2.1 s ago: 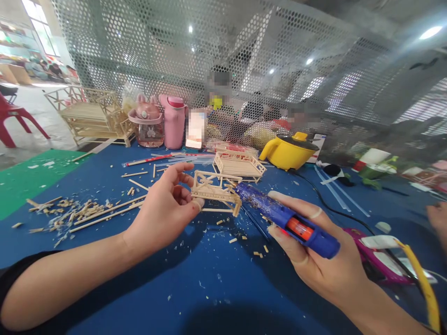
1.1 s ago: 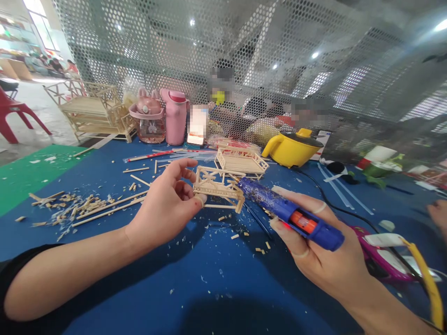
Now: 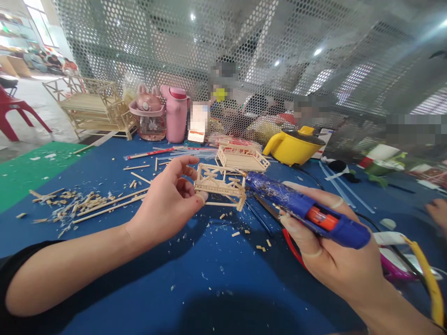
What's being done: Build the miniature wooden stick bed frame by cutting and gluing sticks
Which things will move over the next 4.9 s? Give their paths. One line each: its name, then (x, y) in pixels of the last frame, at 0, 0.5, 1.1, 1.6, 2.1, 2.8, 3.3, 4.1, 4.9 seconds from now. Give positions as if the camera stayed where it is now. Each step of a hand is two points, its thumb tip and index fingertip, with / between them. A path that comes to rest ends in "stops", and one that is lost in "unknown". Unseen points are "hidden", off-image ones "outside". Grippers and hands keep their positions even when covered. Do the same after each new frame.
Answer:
miniature wooden stick bed frame: (220, 186) (220, 186) (220, 187) (220, 187) (220, 187) (211, 180) (208, 196) (212, 209) (213, 206)
blue hot glue gun: (305, 209) (298, 210) (305, 215) (311, 210) (275, 187) (250, 171) (253, 175) stops
left hand: (204, 194)/(199, 163) (205, 194)/(199, 164) (204, 195)/(199, 164) (205, 195)/(199, 164) (205, 194)/(200, 165) (197, 188)/(188, 161) (196, 213)/(195, 183) (213, 234)/(218, 180) (215, 222)/(219, 215)

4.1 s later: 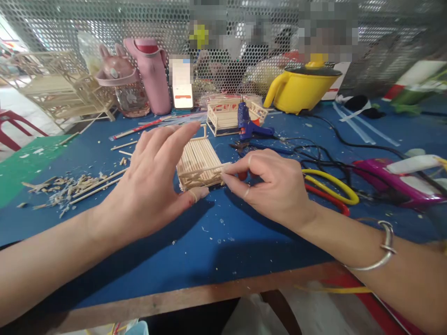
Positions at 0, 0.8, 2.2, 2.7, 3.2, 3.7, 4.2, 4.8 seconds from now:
left hand: (206, 188)/(200, 127) (209, 177)/(212, 170) (210, 171)/(215, 167) (208, 171)/(215, 152) (213, 171)/(214, 144) (210, 174)/(210, 137) stops
right hand: (229, 170)/(229, 178) (223, 169)/(226, 180) (218, 174)/(211, 146) (220, 172)/(215, 143) (217, 173)/(218, 144) (218, 173)/(215, 144) (221, 176)/(217, 140) (220, 172)/(215, 143)

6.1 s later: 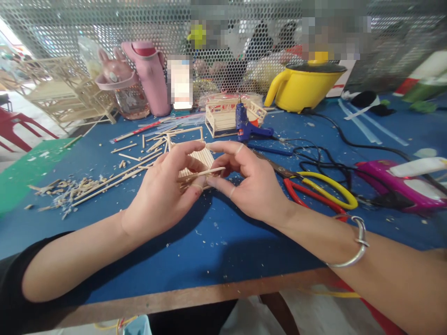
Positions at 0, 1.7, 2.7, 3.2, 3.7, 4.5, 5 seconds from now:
left hand: (200, 177)/(204, 146) (188, 181)/(177, 134) (203, 181)/(199, 145) (202, 184)/(202, 147) unknown
right hand: (210, 178)/(207, 147) (221, 182)/(213, 151) (210, 177)/(214, 152) (210, 180)/(212, 154) (235, 187)/(233, 183) (226, 190)/(222, 192) (230, 195)/(223, 173)

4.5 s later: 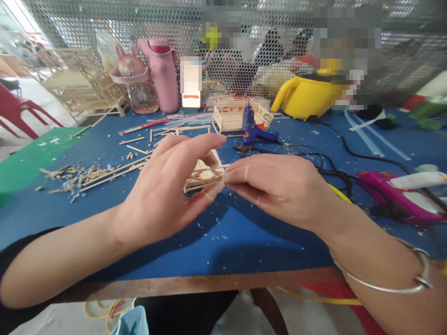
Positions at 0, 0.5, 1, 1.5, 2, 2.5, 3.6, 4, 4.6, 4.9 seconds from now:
miniature wooden stick bed frame: (203, 170) (203, 170) (203, 170) (209, 166) (211, 167) (213, 167) (213, 166) (217, 171) (216, 168) (215, 168)
left hand: (216, 182)/(228, 142) (212, 193)/(219, 159) (213, 186)/(224, 123) (208, 171)/(230, 116) (217, 171)/(228, 119) (218, 170)/(235, 122) (216, 170)/(231, 132) (216, 176)/(236, 131) (214, 173)/(234, 131) (215, 173)/(228, 131)
right hand: (232, 184)/(228, 187) (237, 190)/(232, 169) (234, 173)/(233, 177) (231, 174)/(227, 174) (237, 170)/(234, 158) (227, 170)/(226, 145) (227, 172)/(224, 144) stops

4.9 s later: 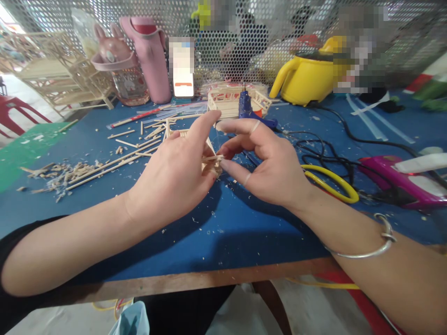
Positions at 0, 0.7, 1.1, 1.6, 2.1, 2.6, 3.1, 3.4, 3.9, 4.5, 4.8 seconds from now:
miniature wooden stick bed frame: (208, 158) (208, 158) (193, 152) (191, 154) (187, 159) (180, 162) (167, 168) hidden hidden hidden hidden
left hand: (208, 163)/(220, 116) (206, 167)/(224, 115) (179, 171)/(189, 115) (201, 175)/(206, 116) (198, 169)/(203, 119) (201, 166)/(203, 118) (204, 168)/(203, 118) (200, 178)/(203, 122) (223, 214)/(215, 223) (235, 203)/(226, 215) (234, 202)/(223, 213)
right hand: (224, 163)/(215, 127) (223, 159)/(216, 131) (222, 158)/(217, 128) (216, 161)/(214, 130) (215, 160)/(208, 133) (213, 167)/(205, 128) (218, 169)/(204, 124) (238, 168)/(222, 123) (224, 189)/(227, 194) (236, 198)/(227, 200) (242, 203)/(229, 190)

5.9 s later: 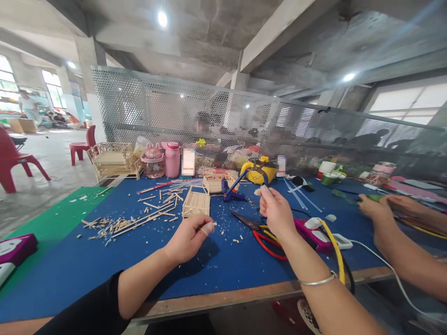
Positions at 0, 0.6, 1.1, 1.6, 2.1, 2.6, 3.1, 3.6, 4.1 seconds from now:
blue-handled cutting pliers: (248, 178) (238, 204) (268, 206) (232, 240) (232, 241) (231, 240) (233, 244) (229, 241) (231, 234)
short wooden stick piece: (214, 224) (231, 234) (224, 218) (222, 220) (224, 224) (225, 225) (225, 226) (223, 225) (221, 220)
left hand: (214, 222)/(214, 229) (231, 232)/(231, 244) (224, 222)/(226, 225) (220, 221)/(220, 224) (222, 226)/(221, 226) (223, 227)/(222, 228) (225, 230)/(223, 229) (222, 224)/(219, 234) (219, 221)/(222, 226)
right hand: (262, 184)/(257, 195) (243, 242)/(234, 213) (251, 236)/(253, 198) (240, 284)/(225, 229) (241, 290)/(226, 232) (243, 296)/(225, 235) (235, 275)/(226, 234) (226, 255)/(218, 231) (228, 243)/(222, 219)

